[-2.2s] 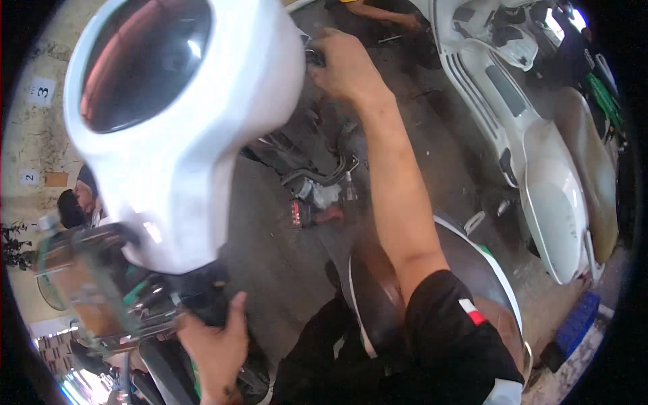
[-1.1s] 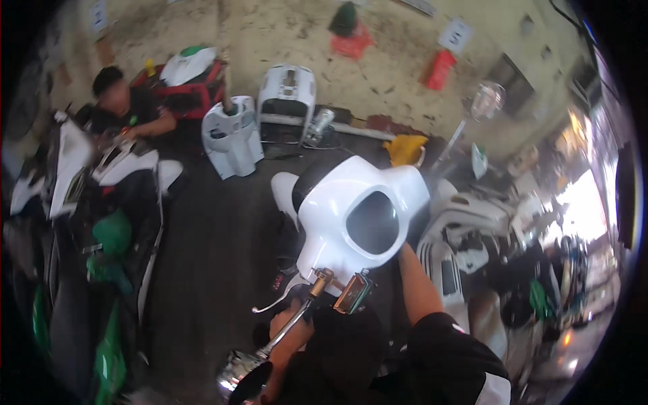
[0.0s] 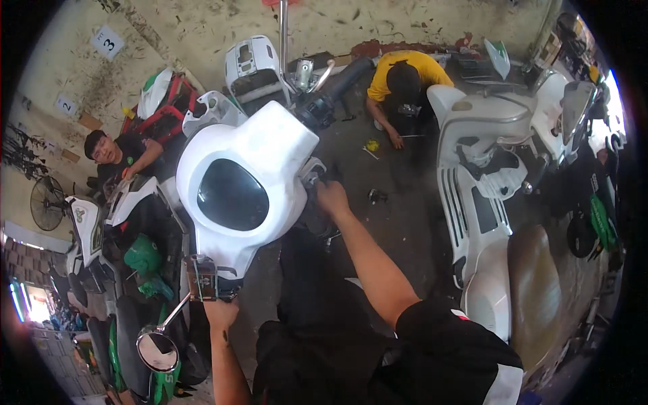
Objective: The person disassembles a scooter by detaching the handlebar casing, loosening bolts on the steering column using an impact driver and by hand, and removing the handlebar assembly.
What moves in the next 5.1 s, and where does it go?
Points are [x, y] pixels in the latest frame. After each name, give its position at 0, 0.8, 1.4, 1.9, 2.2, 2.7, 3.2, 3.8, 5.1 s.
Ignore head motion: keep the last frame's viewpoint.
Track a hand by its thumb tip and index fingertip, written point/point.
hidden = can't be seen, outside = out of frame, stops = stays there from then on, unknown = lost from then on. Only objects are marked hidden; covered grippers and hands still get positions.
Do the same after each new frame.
white scooter handlebar assembly: [243, 184] [245, 184] [244, 182] [212, 190] [173, 200] [142, 225] [137, 219] [117, 234] [254, 176]
key with black fob: [316, 186] [327, 197] [341, 217] [366, 246] [347, 254] [351, 239] [351, 239] [351, 239] hidden
bunch of keys with black fob: hidden hidden hidden hidden hidden [308, 237] [308, 237] [297, 242] [322, 295]
crumpled clear plastic bag: [311, 245] [311, 245] [311, 245] [311, 245] [311, 245] [306, 246] [328, 273] [351, 260] [351, 260]
left hand: [234, 286]/[222, 273] [235, 287]/[226, 278] [232, 287]/[225, 278] [225, 295]/[199, 286] [209, 304]/[194, 298] [199, 321]/[191, 316] [198, 328]/[188, 316] [186, 343]/[178, 334] [319, 303]/[316, 285]
right hand: [320, 176]/[320, 184] [334, 184]/[327, 191] [356, 201]/[347, 204] [362, 252]/[368, 252] [345, 262]/[350, 262] [301, 260]/[306, 255] [328, 273]/[330, 274] [301, 250]/[302, 250] [327, 301]/[329, 293]

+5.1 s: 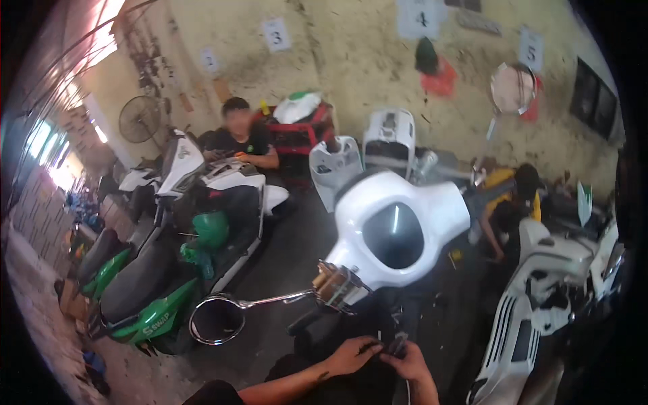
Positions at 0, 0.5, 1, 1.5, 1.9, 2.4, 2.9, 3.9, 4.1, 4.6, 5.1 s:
white scooter handlebar assembly: [395, 231] [395, 231] [395, 231] [395, 231] [395, 228] [377, 220] [377, 221] [382, 226] stops
bunch of keys with black fob: [388, 346] [376, 342] [367, 337] [386, 331] [429, 316] [437, 263] [429, 254] [429, 258] hidden hidden hidden
left hand: [380, 353]/[383, 337] [380, 332]/[374, 330] [363, 326]/[360, 328] [348, 322]/[346, 321] [324, 310]/[301, 289] [315, 303]/[301, 284] [316, 306]/[301, 291] [314, 309]/[299, 291] [318, 307]/[303, 289] stops
right hand: [383, 355]/[386, 349] [382, 353]/[396, 330] [372, 340]/[378, 333] [389, 327]/[389, 329] [431, 314]/[430, 313] [439, 261]/[438, 262] [430, 251]/[435, 253] [427, 248]/[425, 249] [430, 246]/[429, 245] [432, 250]/[431, 248] [427, 250]/[435, 245]

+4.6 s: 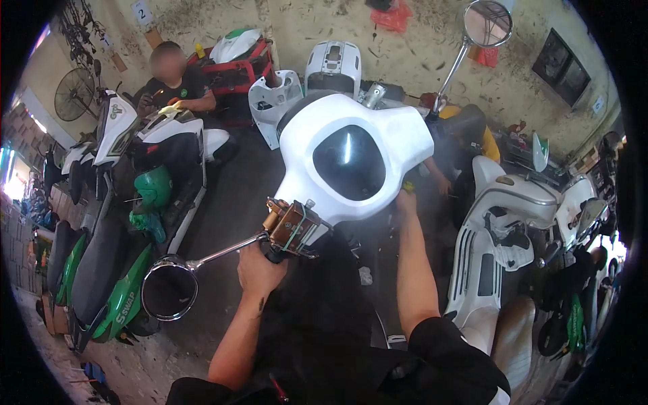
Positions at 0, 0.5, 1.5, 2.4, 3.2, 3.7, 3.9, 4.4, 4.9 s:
white scooter handlebar assembly: [346, 160] [343, 159] [341, 155] [338, 156] [331, 158] [332, 161] [332, 162] [345, 159] [352, 160]
left hand: [284, 252]/[263, 235] [282, 252]/[262, 235] [275, 251]/[258, 235] [273, 252]/[259, 237] [265, 253]/[255, 240] [266, 254]/[254, 245] [261, 262]/[248, 245] [293, 265]/[276, 242] [306, 261]/[294, 218]
right hand: [392, 186]/[391, 183] [386, 185]/[394, 181] [387, 183]/[384, 188] [387, 194]/[387, 187] [378, 198]/[382, 189] [375, 189]/[368, 191] [383, 190]/[371, 190] [399, 212]/[415, 215] [342, 287]/[344, 285]

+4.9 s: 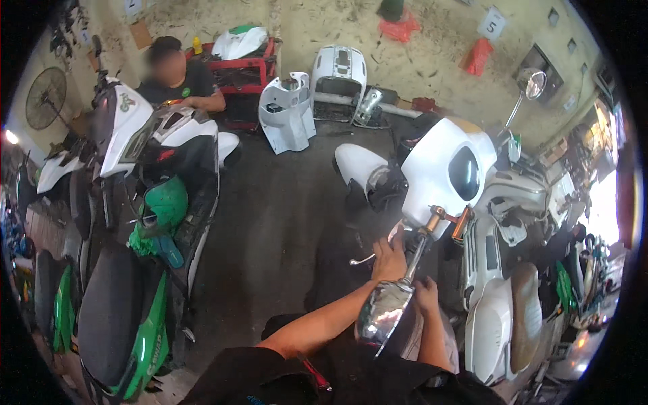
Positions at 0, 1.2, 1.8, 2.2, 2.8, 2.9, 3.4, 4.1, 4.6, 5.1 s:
white scooter handlebar assembly: [448, 174] [455, 162] stops
left hand: [408, 261]/[394, 225] [327, 131]/[324, 133] [432, 190]/[434, 194] [428, 189]/[427, 192] [431, 190]/[436, 195] [429, 189]/[437, 196] [422, 187]/[428, 193] [414, 189]/[422, 195] [419, 186]/[426, 194] [445, 209]/[446, 218]
right hand: [414, 279]/[414, 277] [295, 270]/[295, 277] [262, 200]/[260, 209] [278, 168]/[273, 173] [307, 143]/[301, 150] [310, 142]/[302, 149] [324, 150]/[315, 160] [331, 148]/[321, 158] [333, 146]/[323, 154] [328, 146]/[319, 157]

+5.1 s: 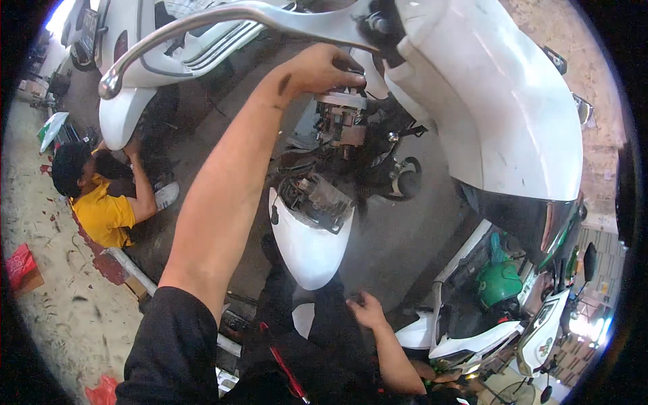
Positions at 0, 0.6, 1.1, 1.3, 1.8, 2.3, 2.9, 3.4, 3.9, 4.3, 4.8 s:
left hand: [358, 83]/[350, 74] [350, 82]/[348, 65] [356, 83]/[347, 71] [355, 83]/[352, 74] [360, 79]/[360, 77] [347, 84]/[341, 75] [356, 85]/[352, 69] [360, 82]/[353, 66] [352, 83]/[342, 66] [304, 107]/[302, 101] [322, 136]/[312, 123]

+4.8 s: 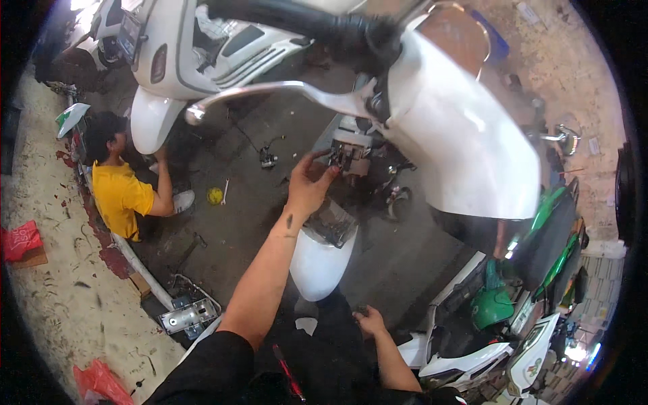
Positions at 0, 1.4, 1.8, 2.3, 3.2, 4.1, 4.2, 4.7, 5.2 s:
white scooter handlebar assembly: [466, 147] [456, 137] [474, 146] [473, 155] [473, 155] [473, 155] [473, 155] [473, 155] [479, 138]
L-shaped metal socket wrench: hidden hidden hidden hidden [341, 128] [374, 276] [363, 259] [329, 178] [329, 165]
left hand: [335, 166]/[328, 154] [388, 280]/[375, 282] [406, 274]/[398, 276] [470, 218]/[465, 217] [439, 222]/[436, 224] [381, 271]/[373, 260] [360, 266]/[349, 251] [324, 179]/[313, 162] [340, 176]/[325, 159]
right hand: [354, 311]/[366, 303] [474, 114]/[463, 113] [479, 114]/[464, 119] [452, 152]/[446, 153] [344, 148]/[345, 140] [463, 206]/[452, 200] [464, 206]/[456, 200] [433, 123]/[427, 108] [499, 77]/[497, 51]

